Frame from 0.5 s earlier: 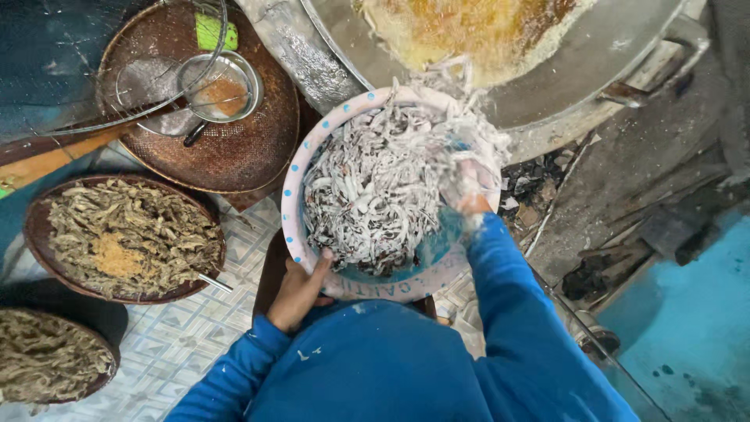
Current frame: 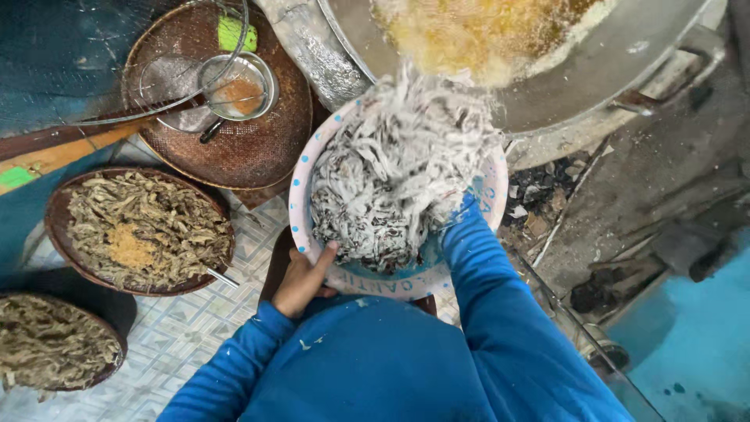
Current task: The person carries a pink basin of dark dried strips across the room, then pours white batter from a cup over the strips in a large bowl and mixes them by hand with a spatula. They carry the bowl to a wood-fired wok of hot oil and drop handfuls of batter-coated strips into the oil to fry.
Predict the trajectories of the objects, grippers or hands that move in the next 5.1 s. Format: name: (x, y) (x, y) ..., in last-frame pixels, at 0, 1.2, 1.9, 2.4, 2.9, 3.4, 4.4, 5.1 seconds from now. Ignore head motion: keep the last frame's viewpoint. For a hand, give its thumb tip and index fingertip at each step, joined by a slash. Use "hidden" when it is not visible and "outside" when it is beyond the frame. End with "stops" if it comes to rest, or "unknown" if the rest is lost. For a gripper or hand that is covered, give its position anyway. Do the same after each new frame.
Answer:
handful of batter-coated strips: (431, 135) (405, 150) (474, 82) (462, 65) hidden hidden hidden hidden
handful of batter-coated strips: hidden hidden hidden hidden (386, 139) (475, 57) hidden hidden
left hand: (336, 240)/(316, 253) (335, 237)/(316, 247) (337, 239)/(326, 234) (335, 236)/(326, 237) (340, 234)/(337, 239) stops
right hand: (420, 123)/(407, 109) (405, 136)/(393, 129) (517, 60)/(495, 44) (497, 87)/(508, 71) (383, 134)/(384, 124) (487, 38)/(465, 44) (500, 137)/(498, 137) (516, 152)/(521, 146)

